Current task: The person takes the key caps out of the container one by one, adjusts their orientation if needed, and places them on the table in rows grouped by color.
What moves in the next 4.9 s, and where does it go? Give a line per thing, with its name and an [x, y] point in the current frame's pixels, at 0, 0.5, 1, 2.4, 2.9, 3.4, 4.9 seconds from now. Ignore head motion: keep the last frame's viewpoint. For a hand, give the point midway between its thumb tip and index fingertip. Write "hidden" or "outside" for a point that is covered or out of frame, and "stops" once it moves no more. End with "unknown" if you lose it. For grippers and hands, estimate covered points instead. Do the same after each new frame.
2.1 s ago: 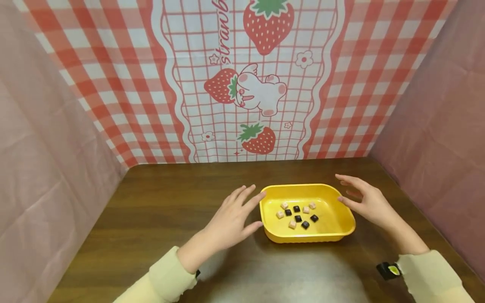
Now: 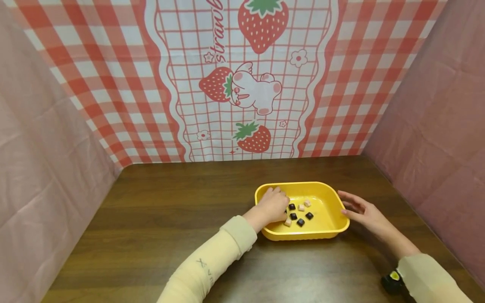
black keycap: [286, 210] [287, 208] [274, 199] [234, 194] [235, 195] hidden [234, 196]
left hand: [289, 211] [293, 209] [280, 199] [240, 194] [240, 196] [241, 192] [302, 210]

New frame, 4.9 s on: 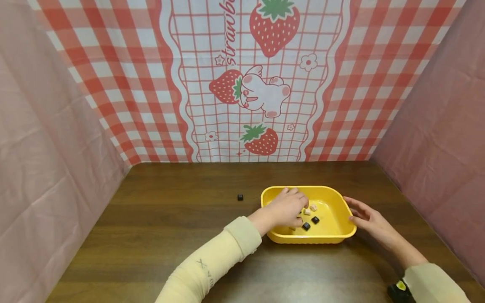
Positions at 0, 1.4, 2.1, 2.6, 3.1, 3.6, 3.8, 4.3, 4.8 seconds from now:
black keycap: [306, 226] [304, 222] [291, 211] [263, 201] [237, 192] [227, 192] [227, 194] [230, 195] [231, 195]
left hand: [308, 214] [309, 223] [294, 212] [267, 202] [241, 194] [232, 194] [232, 194] stops

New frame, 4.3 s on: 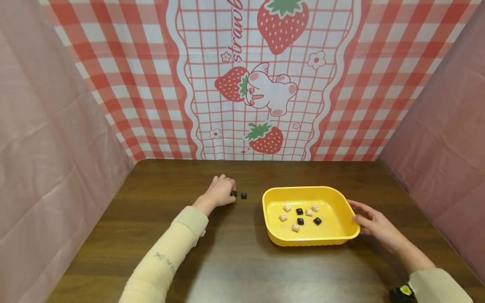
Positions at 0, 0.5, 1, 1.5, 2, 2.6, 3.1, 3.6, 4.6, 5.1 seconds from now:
black keycap: [300, 221] [300, 221] [300, 221] [300, 221] [300, 221] [302, 220] [304, 219] [302, 212] [275, 190] [243, 178]
left hand: [238, 194] [239, 195] [243, 192] [269, 195] [285, 199] [311, 218] [308, 220] [306, 212] [280, 190] [248, 180]

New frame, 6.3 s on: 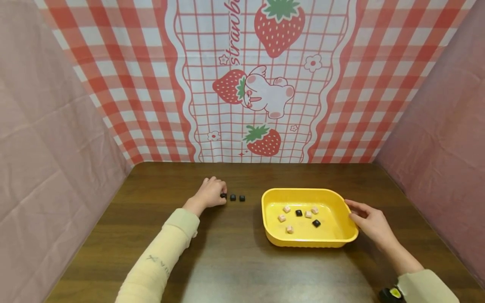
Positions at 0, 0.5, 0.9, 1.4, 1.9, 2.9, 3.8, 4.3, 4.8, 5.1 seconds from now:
black keycap: [299, 213] [299, 213] [299, 213] [299, 213] [299, 213] [299, 213] [301, 214] [300, 213] [288, 203] [276, 196]
left hand: [230, 197] [229, 197] [230, 193] [237, 181] [259, 178] [307, 202] [304, 215] [304, 214] [294, 204] [281, 197]

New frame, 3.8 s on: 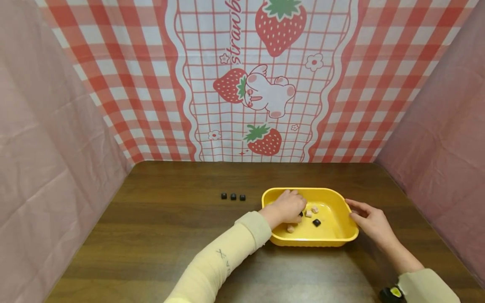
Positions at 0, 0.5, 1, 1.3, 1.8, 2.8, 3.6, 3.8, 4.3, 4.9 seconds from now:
black keycap: [301, 214] [300, 213] [288, 202] [276, 196] [248, 186] [216, 194] stops
left hand: [305, 215] [304, 213] [294, 204] [281, 197] [253, 186] [221, 195] [220, 196] [221, 193] [234, 186] [263, 184]

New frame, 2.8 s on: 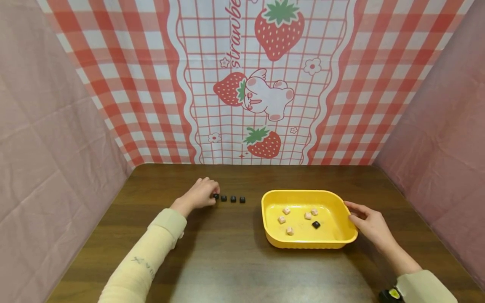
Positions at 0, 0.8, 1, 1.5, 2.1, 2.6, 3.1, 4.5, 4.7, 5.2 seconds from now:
left hand: [221, 197] [220, 197] [221, 195] [234, 188] [263, 186] [294, 197] [315, 213] [318, 227] [318, 225] [313, 219]

